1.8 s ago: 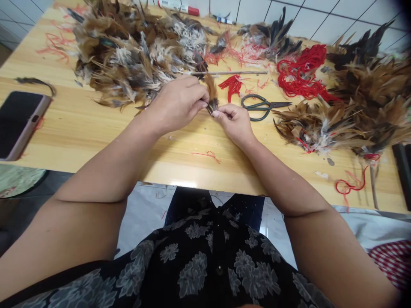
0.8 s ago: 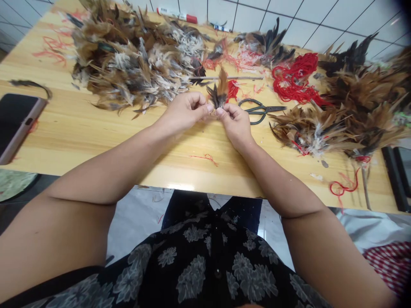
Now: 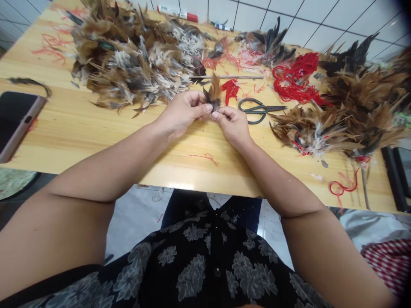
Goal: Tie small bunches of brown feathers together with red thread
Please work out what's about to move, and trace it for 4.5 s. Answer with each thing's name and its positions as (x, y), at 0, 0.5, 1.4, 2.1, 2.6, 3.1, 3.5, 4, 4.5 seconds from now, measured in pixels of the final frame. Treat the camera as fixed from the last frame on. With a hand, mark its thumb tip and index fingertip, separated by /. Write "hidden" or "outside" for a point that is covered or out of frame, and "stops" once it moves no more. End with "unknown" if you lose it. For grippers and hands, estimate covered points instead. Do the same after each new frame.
small bunch of brown feathers: (214, 94) (213, 95) (204, 89) (202, 89) (203, 90) (211, 94) (217, 89) stops
left hand: (224, 106)/(203, 107) (225, 110)/(205, 111) (218, 100)/(204, 104) (219, 98)/(204, 103) (220, 103)/(207, 107) unknown
right hand: (197, 106)/(215, 120) (197, 108)/(213, 121) (196, 109)/(212, 119) (198, 110)/(211, 118) (200, 110)/(210, 117) (201, 117)/(212, 120) (207, 106)/(218, 116) (208, 101)/(219, 115) (207, 102)/(218, 115)

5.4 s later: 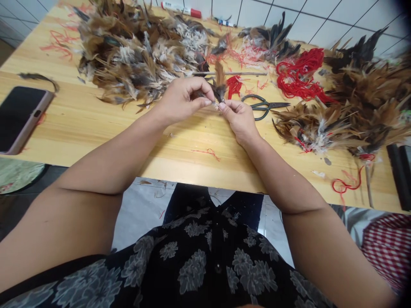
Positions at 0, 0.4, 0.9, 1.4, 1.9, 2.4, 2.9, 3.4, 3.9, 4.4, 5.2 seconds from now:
small bunch of brown feathers: (220, 84) (219, 85) (217, 87) (215, 92) (225, 86) (217, 90) (205, 81) (210, 86) (210, 87) (208, 83) (224, 82)
left hand: (214, 104)/(208, 99) (211, 103)/(207, 98) (208, 107)/(205, 96) (203, 111)/(210, 113) (204, 89)/(198, 75) (223, 107)/(210, 106) (221, 91)/(203, 97) (223, 98)/(209, 98) (222, 99)/(207, 100) (221, 99)/(205, 101) (207, 85)/(192, 82)
right hand: (207, 98)/(215, 109) (209, 100)/(213, 111) (206, 102)/(213, 112) (200, 110)/(211, 117) (209, 97)/(217, 112) (201, 109)/(213, 120) (199, 106)/(211, 117) (198, 108)/(211, 116) (198, 106)/(214, 116) (205, 105)/(214, 112) (210, 100)/(220, 112)

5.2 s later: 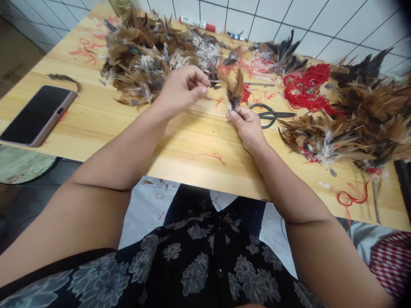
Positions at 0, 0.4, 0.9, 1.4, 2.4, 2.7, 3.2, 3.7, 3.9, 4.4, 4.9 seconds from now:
single brown feather: hidden hidden (193, 92) (220, 115) hidden hidden hidden hidden hidden hidden hidden
left hand: (217, 93)/(203, 89) (182, 95)/(185, 94) (199, 98)/(188, 92) (218, 114)/(216, 113) (205, 84)/(194, 85) (200, 81)/(186, 84) (188, 94)/(189, 94) (199, 89)/(195, 92) (198, 88)/(193, 93) (202, 98)/(206, 97) (218, 107)/(217, 112)
right hand: (220, 107)/(228, 118) (223, 102)/(228, 115) (221, 103)/(227, 117) (216, 105)/(224, 119) (225, 98)/(230, 116) (226, 97)/(230, 116) (226, 100)/(229, 117) (226, 107)/(229, 117) (226, 108)/(229, 117) (226, 107)/(230, 117) (221, 105)/(227, 119)

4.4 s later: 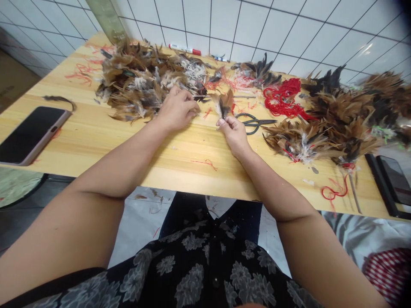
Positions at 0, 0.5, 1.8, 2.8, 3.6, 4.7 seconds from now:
small bunch of brown feathers: (223, 105) (223, 106) (227, 104) (217, 107) (212, 111) (218, 108)
left hand: (192, 110)/(195, 110) (206, 117)/(206, 122) (177, 89)/(175, 93) (198, 128)/(199, 128) (200, 128)/(202, 129) unknown
right hand: (214, 118)/(218, 126) (210, 116)/(216, 128) (212, 112)/(218, 124) (200, 120)/(216, 131) (204, 128)/(213, 134) (200, 120)/(218, 131)

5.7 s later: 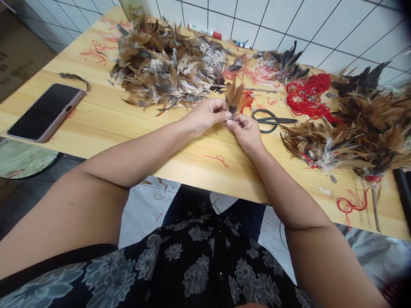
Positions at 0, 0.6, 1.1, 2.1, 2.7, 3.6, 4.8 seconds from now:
single brown feather: hidden hidden (202, 95) (227, 119) hidden hidden hidden
left hand: (233, 118)/(223, 117) (203, 87)/(193, 87) (204, 97)/(201, 94) (234, 116)/(220, 112) (224, 121)/(223, 119) (236, 118)/(224, 118) (241, 115)/(223, 118)
right hand: (215, 119)/(231, 126) (222, 110)/(232, 123) (223, 109)/(232, 122) (225, 108)/(229, 122) (211, 119)/(228, 129) (217, 114)/(229, 127) (214, 117)/(227, 127)

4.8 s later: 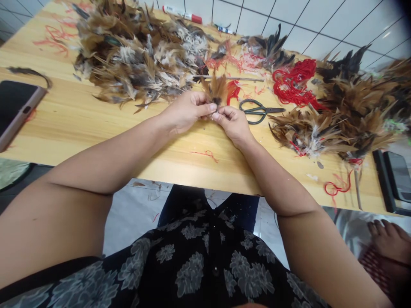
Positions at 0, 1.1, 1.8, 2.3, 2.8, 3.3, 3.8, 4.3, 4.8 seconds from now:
small bunch of brown feathers: (216, 92) (210, 86) (220, 92) (223, 90) (224, 88) (220, 93) stops
narrow gray-brown feather: hidden hidden hidden hidden (186, 81) (211, 112) (213, 108) (215, 90) (214, 95)
left hand: (227, 106)/(209, 110) (223, 99)/(203, 107) (203, 95)/(196, 90) (162, 90)/(151, 87) (190, 84)/(181, 80) (210, 112)/(212, 113) (212, 103)/(212, 112) (204, 86)/(205, 81) (212, 96)/(210, 107)
right hand: (198, 110)/(215, 120) (203, 108)/(213, 117) (202, 107)/(218, 119) (207, 104)/(217, 116) (207, 102)/(217, 117) (200, 106)/(219, 121) (198, 114)/(211, 119) (204, 98)/(218, 116) (203, 99)/(214, 116)

